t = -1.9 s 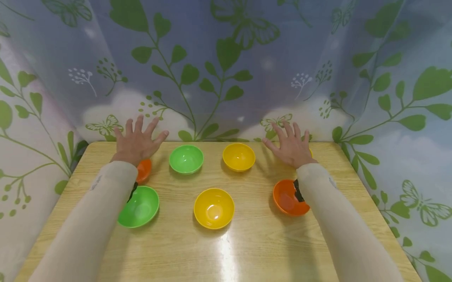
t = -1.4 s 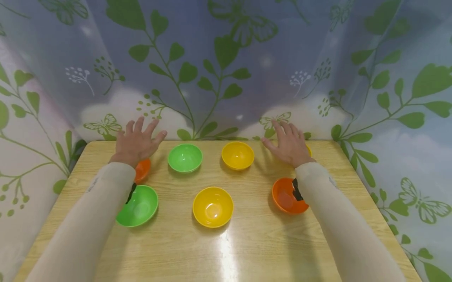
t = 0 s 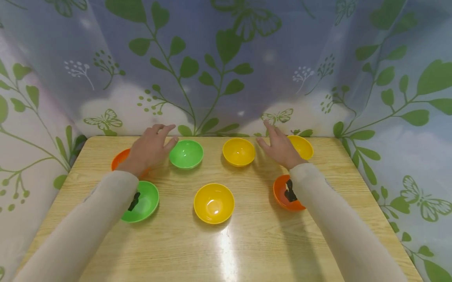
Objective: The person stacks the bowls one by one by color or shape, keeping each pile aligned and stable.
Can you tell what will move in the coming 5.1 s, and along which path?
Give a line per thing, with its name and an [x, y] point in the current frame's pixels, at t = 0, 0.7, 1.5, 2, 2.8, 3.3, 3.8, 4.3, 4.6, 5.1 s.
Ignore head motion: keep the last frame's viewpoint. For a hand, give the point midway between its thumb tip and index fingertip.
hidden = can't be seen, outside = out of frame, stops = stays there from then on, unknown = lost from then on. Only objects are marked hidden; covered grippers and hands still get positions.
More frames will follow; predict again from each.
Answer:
left hand: [179, 132] [186, 138] [190, 149] [193, 155] [198, 166] [201, 173] [203, 179] [205, 184] stops
right hand: [259, 130] [258, 134] [257, 140] [257, 142] [257, 144] [255, 145] [253, 145] [251, 147] stops

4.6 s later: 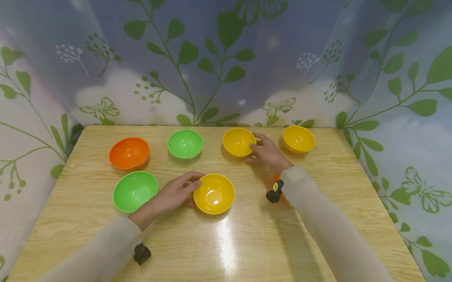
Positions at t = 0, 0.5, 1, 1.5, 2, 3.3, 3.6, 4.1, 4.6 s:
yellow plastic bowl: [239, 143] [239, 143] [239, 143] [239, 143] [239, 143] [237, 145] [236, 146] [233, 148] [229, 153]
yellow plastic bowl: [214, 193] [214, 194] [214, 193] [213, 194] [214, 193] [216, 184] stops
right hand: [250, 139] [250, 140] [250, 140] [250, 140] [250, 140] [249, 139] [248, 139] [245, 141] [242, 146]

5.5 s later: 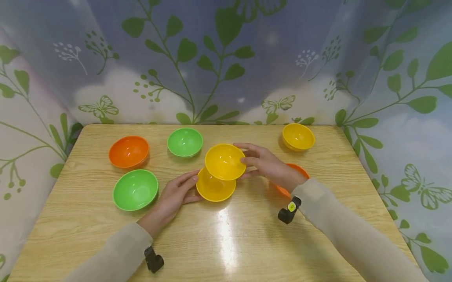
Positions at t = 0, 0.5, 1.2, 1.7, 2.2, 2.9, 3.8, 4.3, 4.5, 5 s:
yellow plastic bowl: [225, 162] [224, 164] [222, 170] [219, 177] [217, 179] stops
right hand: [237, 151] [235, 153] [232, 157] [229, 162] [227, 164] stops

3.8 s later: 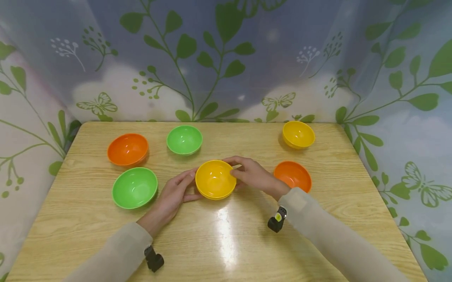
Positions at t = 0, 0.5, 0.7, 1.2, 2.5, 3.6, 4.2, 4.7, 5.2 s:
right hand: [226, 165] [226, 165] [226, 165] [226, 165] [230, 162] [248, 147] [259, 142] [263, 141] [270, 139]

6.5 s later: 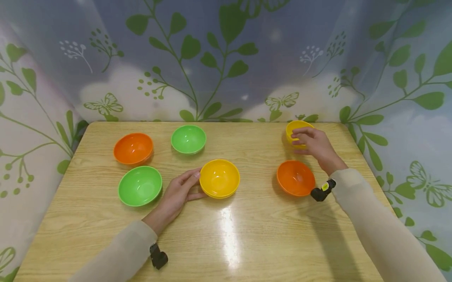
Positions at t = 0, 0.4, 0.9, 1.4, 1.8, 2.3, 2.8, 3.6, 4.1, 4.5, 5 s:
right hand: [290, 133] [295, 131] [299, 132] [304, 132] [309, 132] [313, 132] [317, 135] [312, 135] stops

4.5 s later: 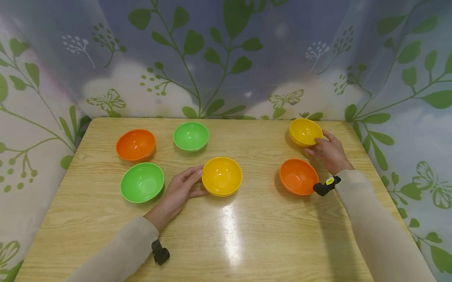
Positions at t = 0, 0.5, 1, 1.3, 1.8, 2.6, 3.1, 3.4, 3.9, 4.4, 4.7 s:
yellow plastic bowl: [306, 132] [306, 132] [306, 133] [306, 133] [305, 133] [298, 131] [292, 129] [288, 128] [283, 128] [278, 129] [275, 130]
right hand: [313, 135] [313, 135] [313, 136] [312, 136] [311, 136] [306, 133] [300, 131] [296, 130] [291, 129] [286, 129] [283, 129]

